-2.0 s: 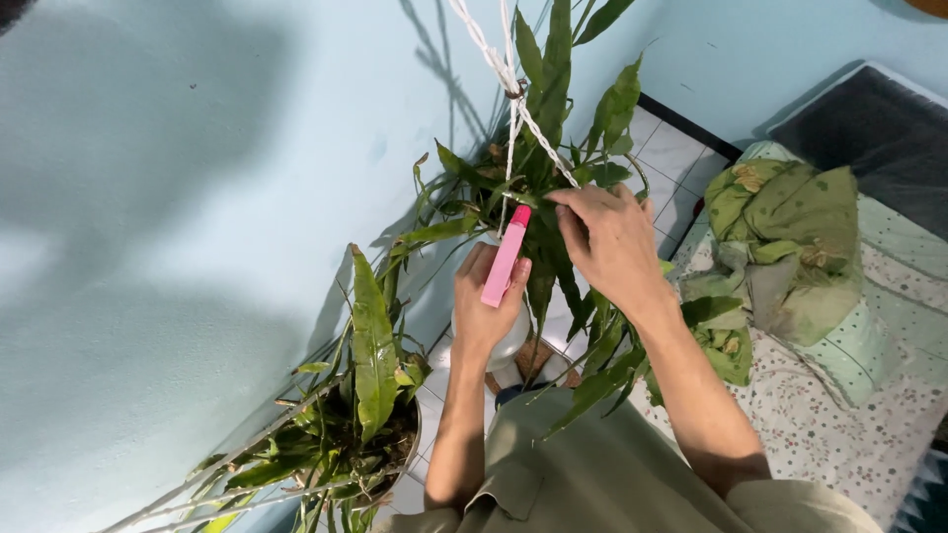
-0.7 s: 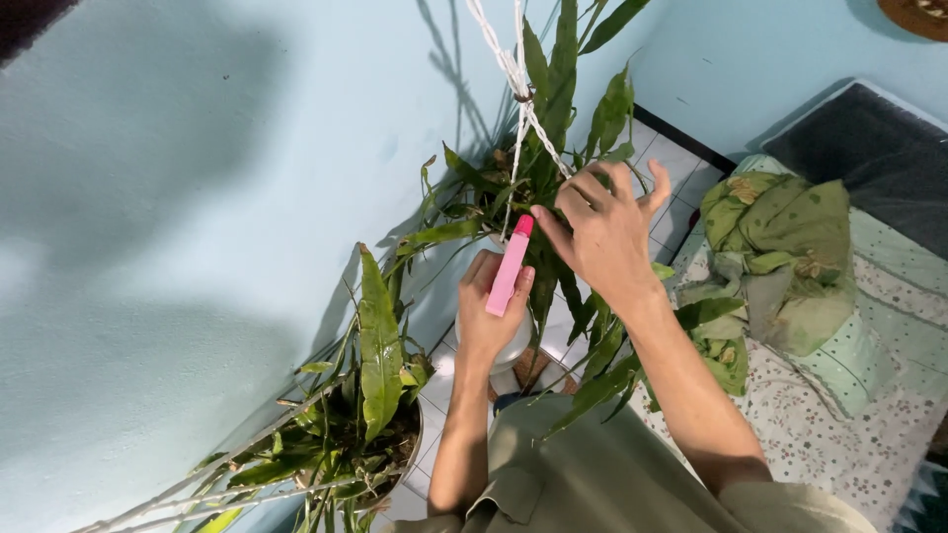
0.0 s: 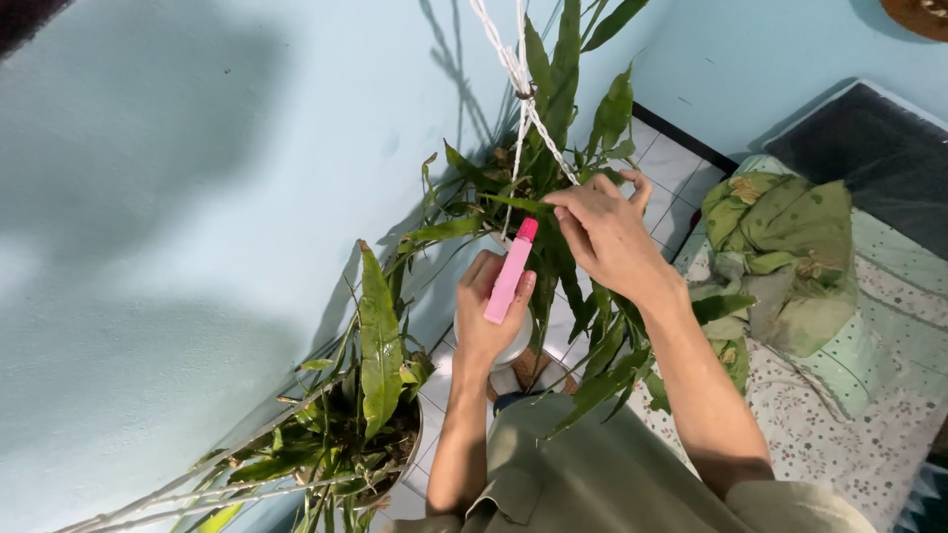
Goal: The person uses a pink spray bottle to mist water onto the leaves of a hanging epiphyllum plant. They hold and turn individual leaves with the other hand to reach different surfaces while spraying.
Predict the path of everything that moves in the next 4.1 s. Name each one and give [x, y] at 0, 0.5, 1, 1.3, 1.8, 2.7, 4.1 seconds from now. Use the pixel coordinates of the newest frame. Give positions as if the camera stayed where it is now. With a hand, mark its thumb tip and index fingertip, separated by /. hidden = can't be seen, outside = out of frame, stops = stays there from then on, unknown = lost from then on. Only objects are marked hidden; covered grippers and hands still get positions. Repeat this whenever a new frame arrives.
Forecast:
spray bottle with pink head: [508, 277] [516, 262] [516, 259] [514, 258] [487, 261] [496, 269] [506, 257]
left hand: [533, 270]/[522, 280] [536, 259]/[517, 281] [535, 257]/[515, 282] [535, 255]/[516, 279] [506, 252]/[499, 263] [519, 260]/[508, 257] [531, 257]/[517, 245]

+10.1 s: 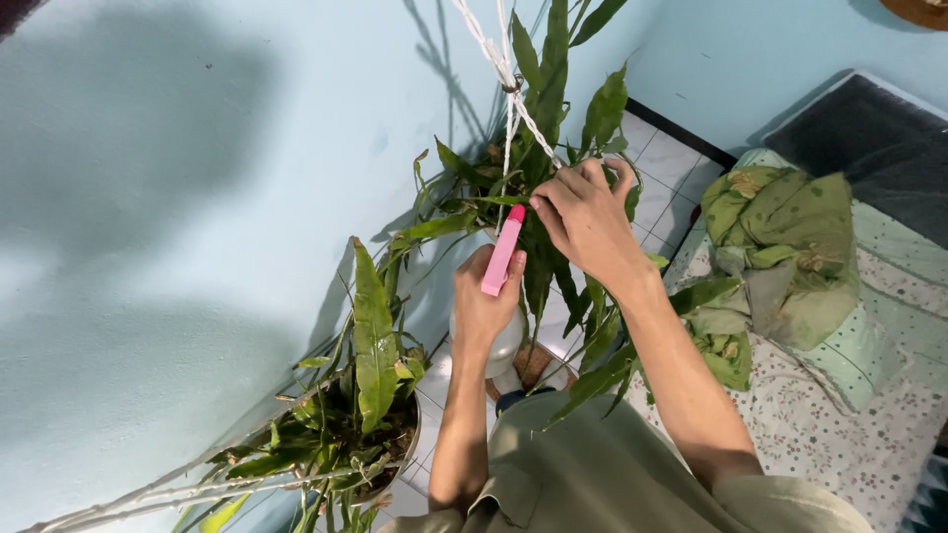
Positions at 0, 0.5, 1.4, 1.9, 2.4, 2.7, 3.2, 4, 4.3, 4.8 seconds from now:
spray bottle with pink head: [501, 258] [498, 260] [490, 261] [490, 265] [487, 261] [482, 261] [477, 251] [500, 231] [510, 199] [526, 168]
hanging epiphyllum plant: [529, 195] [530, 197] [526, 193] [524, 191] [521, 190] [518, 195] [519, 185] [552, 184] [552, 184] [564, 173]
left hand: [527, 253]/[510, 276] [521, 252]/[506, 273] [511, 251]/[504, 263] [510, 256]/[505, 264] [515, 250]/[505, 259] [512, 252]/[500, 265] [504, 241]/[496, 248] [528, 223]/[521, 228] [541, 192]/[531, 194] [554, 161]/[538, 185]
right hand: [536, 196]/[542, 204] [535, 197]/[542, 207] [550, 194]/[530, 179] [540, 189]/[530, 189] [515, 194]/[517, 196] [523, 207]/[515, 199] [520, 192]/[527, 199] [636, 140]/[632, 139] [627, 6]/[630, 1] outside

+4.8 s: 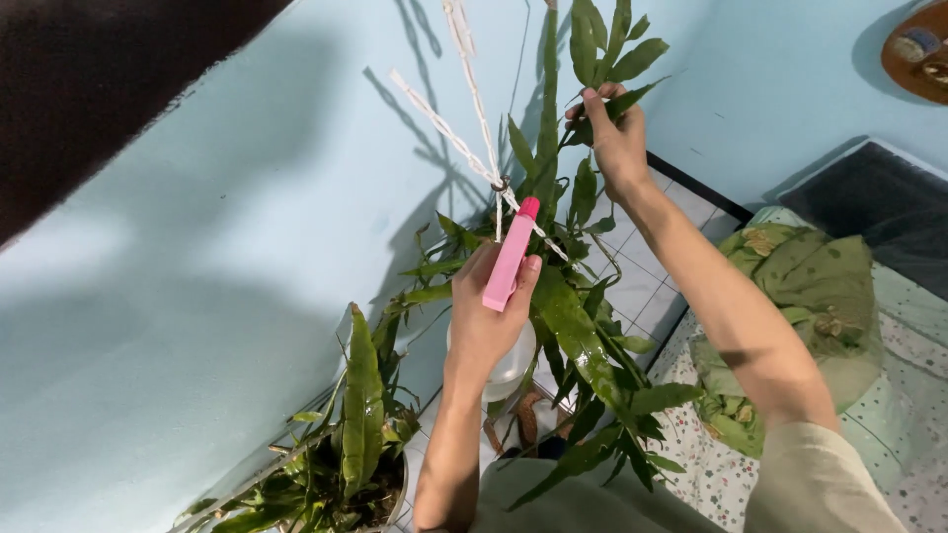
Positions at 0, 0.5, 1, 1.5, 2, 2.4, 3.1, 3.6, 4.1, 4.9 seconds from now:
spray bottle with pink head: [508, 264] [545, 204] [542, 225] [520, 232] [519, 241] [514, 250] [505, 253] [506, 251] [506, 257] [513, 261]
hanging epiphyllum plant: [548, 264] [574, 238] [575, 237] [559, 237] [558, 241] [555, 243] stops
left hand: [534, 260]/[519, 278] [574, 203]/[555, 217] [566, 215]/[547, 223] [542, 227]/[524, 242] [548, 235]/[523, 263] [542, 250]/[519, 272] [530, 250]/[518, 268] [535, 243]/[519, 266] [532, 247]/[512, 270] [540, 257]/[518, 285]
right hand: [590, 89]/[595, 100] [589, 114]/[576, 129] [584, 113]/[584, 133] [551, 151]/[562, 158] [553, 172]/[558, 170] [540, 184]/[544, 181] [538, 171]/[543, 175] [542, 154]/[563, 168] [545, 155]/[569, 163] [544, 190]/[573, 186]

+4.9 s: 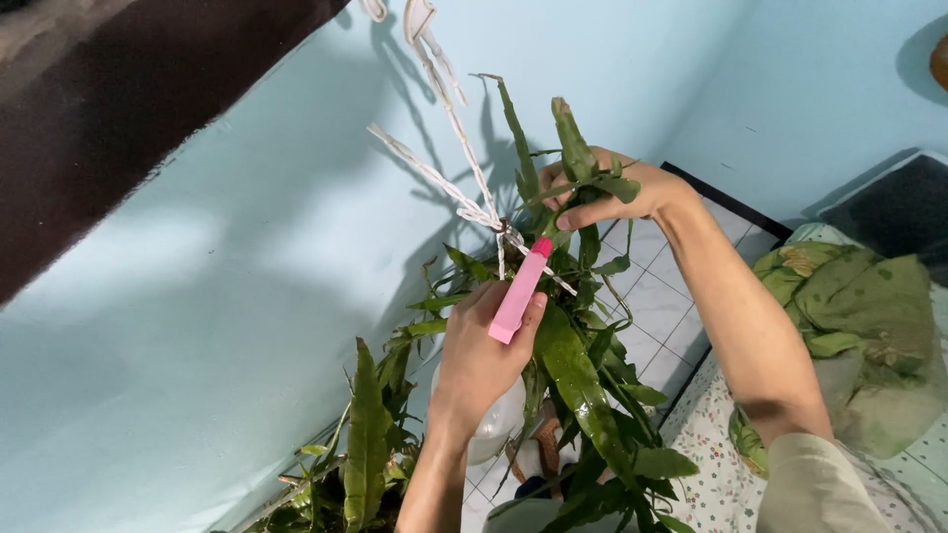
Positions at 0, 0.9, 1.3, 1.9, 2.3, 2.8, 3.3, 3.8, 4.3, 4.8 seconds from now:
spray bottle with pink head: [517, 299] [519, 301] [495, 313] [518, 307] [516, 296] [510, 303] [506, 302] stops
left hand: [544, 295]/[523, 324] [544, 299]/[524, 317] [520, 299]/[508, 321] [542, 301]/[521, 320] [539, 292]/[521, 318] [536, 296]/[512, 318] [529, 292]/[510, 315] stops
right hand: [550, 224]/[581, 220] [551, 231]/[577, 226] [543, 212]/[556, 210] [548, 216]/[572, 217] [534, 213]/[554, 216] [535, 214]/[560, 217] [541, 220]/[566, 221] [533, 225]/[548, 223] [527, 219]/[556, 224] [536, 209]/[556, 209]

